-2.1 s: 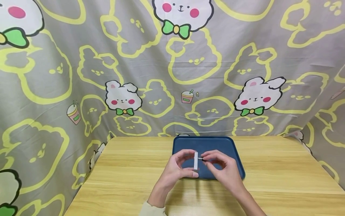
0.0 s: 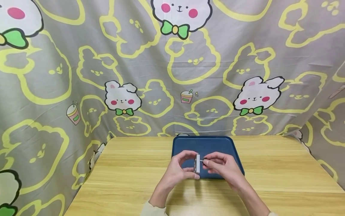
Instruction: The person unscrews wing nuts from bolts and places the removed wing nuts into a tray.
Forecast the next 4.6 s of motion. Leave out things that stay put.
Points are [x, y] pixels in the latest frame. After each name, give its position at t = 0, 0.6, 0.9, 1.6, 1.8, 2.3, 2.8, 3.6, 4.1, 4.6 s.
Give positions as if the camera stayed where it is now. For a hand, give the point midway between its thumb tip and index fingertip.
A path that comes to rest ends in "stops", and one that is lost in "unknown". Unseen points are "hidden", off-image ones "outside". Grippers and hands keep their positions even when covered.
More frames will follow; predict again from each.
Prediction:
right hand: [205, 161] [203, 161] [203, 163] [203, 163] [203, 161] [206, 156] [205, 159] [203, 162] [202, 163] [207, 155]

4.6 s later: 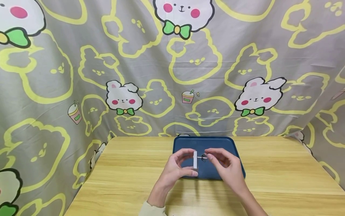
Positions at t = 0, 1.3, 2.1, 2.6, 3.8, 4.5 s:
right hand: [208, 156] [206, 160] [205, 164] [206, 159] [206, 161] [205, 163]

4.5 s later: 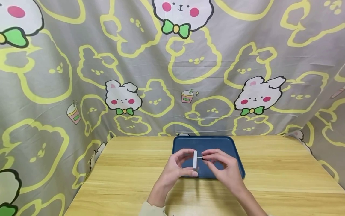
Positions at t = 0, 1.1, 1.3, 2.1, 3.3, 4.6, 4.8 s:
right hand: [204, 162] [207, 156] [206, 157] [206, 161] [203, 163] [206, 160] [205, 161]

